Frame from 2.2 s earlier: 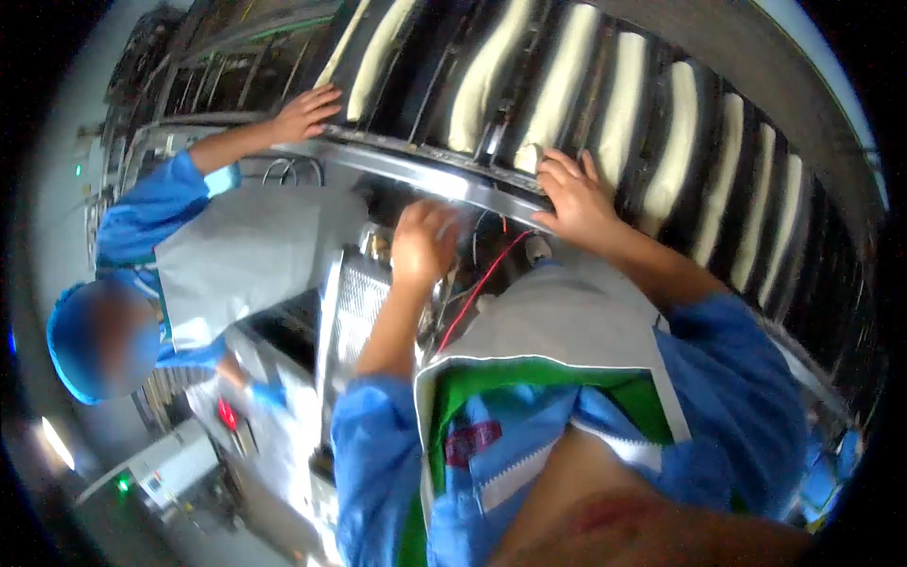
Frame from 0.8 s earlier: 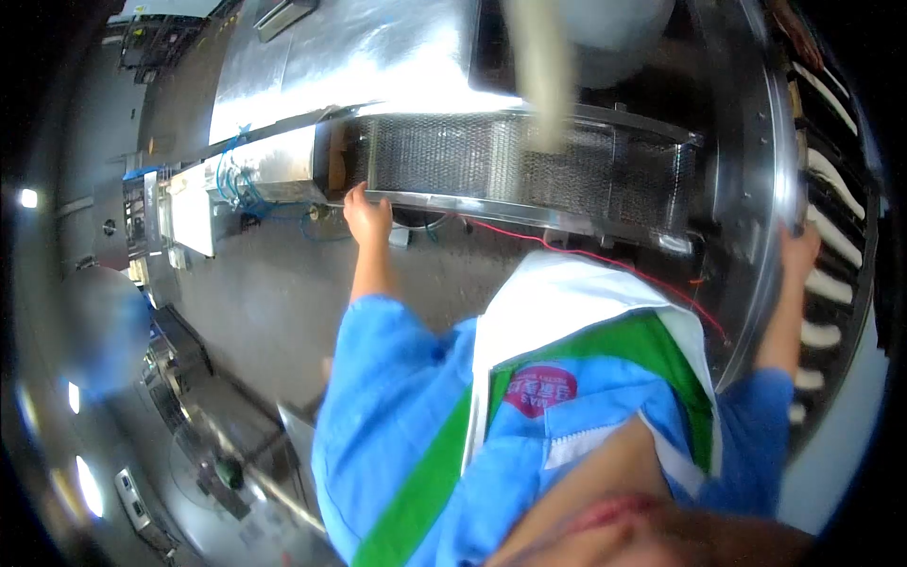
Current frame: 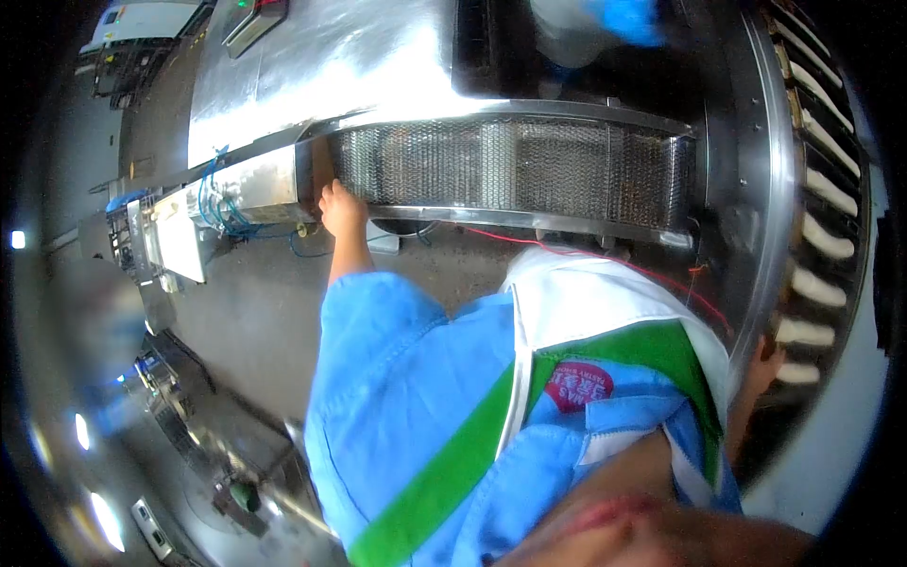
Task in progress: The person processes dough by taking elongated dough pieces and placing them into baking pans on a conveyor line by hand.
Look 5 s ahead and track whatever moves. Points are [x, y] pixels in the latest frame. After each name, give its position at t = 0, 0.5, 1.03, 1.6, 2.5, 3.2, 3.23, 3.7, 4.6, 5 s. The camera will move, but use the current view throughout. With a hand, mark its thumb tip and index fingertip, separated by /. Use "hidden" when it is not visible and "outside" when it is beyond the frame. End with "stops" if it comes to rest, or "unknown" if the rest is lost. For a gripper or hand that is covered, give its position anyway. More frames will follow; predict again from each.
elongated pale dough piece: hidden hidden [352, 157] [428, 142] [699, 149] [800, 349] stops
left hand: [350, 197]/[337, 180] [348, 198]/[328, 182] [354, 189]/[335, 168] [358, 134]/[348, 114] [614, 41]/[645, 20] [538, 153]/[554, 140] [518, 152]/[532, 138] [395, 215]/[382, 197] [381, 220]/[358, 206] [374, 217]/[349, 202]
right hand: [761, 336]/[781, 340] [758, 337]/[781, 340] [755, 336]/[780, 340] [718, 323]/[746, 332] [769, 168]/[741, 130] [695, 264]/[703, 270] [682, 266]/[694, 272] [713, 332]/[730, 340] [745, 364]/[763, 375] [744, 375]/[763, 387]

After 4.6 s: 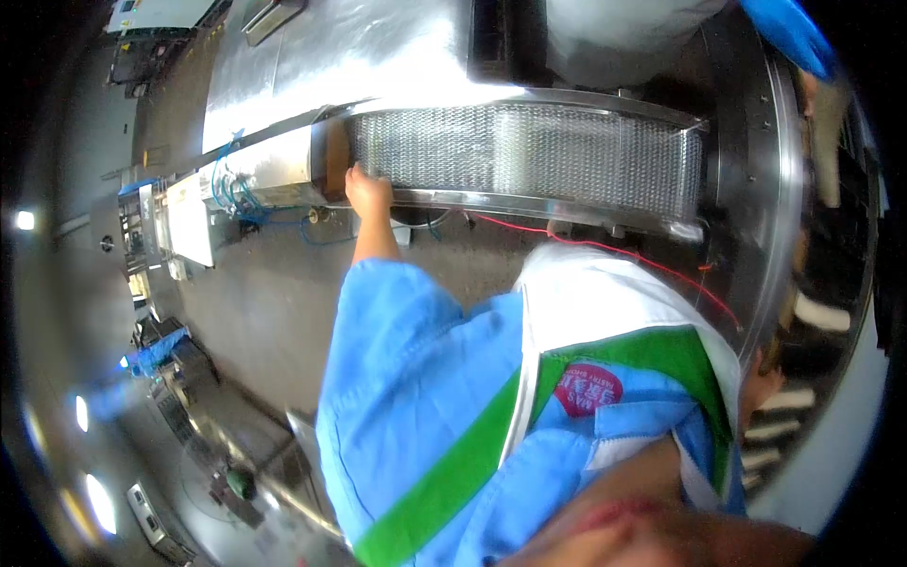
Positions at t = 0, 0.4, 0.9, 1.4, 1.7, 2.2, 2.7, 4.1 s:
elongated pale dough piece: hidden hidden hidden [360, 144] [376, 141] [335, 136] [838, 234] [746, 187]
left hand: [377, 179]/[355, 164] [370, 174]/[346, 158] [368, 180]/[340, 164] [367, 179]/[344, 161] [371, 156]/[366, 129] [348, 124]/[325, 106] [861, 213]/[853, 168] [342, 219]/[330, 208]
right hand: [758, 351]/[777, 365] [757, 364]/[776, 380] [754, 378]/[765, 384] [753, 383]/[760, 384] [747, 374]/[759, 381] [733, 357]/[746, 375] [745, 386]/[757, 396] [689, 337]/[720, 347]

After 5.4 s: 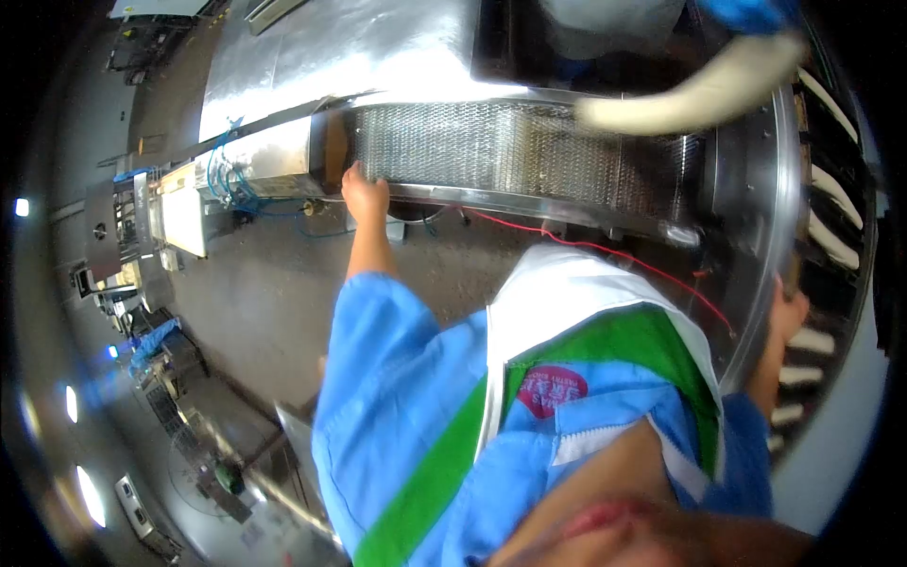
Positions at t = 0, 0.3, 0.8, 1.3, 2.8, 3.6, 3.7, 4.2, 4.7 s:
elongated pale dough piece: hidden hidden [348, 137] [382, 140] [840, 263] [831, 269] [833, 272] [848, 261] [848, 261]
left hand: [378, 180]/[357, 164] [374, 188]/[349, 170] [368, 171]/[342, 153] [383, 158]/[369, 130] [788, 226]/[799, 226] [596, 211]/[614, 191] [548, 217]/[559, 191] [494, 169]/[484, 146] [468, 251]/[456, 226]
right hand: [778, 279]/[798, 291] [781, 300]/[800, 310] [773, 308]/[792, 321] [773, 295]/[792, 307] [765, 247]/[770, 242] [805, 243]/[807, 226] [802, 270]/[811, 255] [732, 393]/[739, 407] [709, 397]/[727, 404]

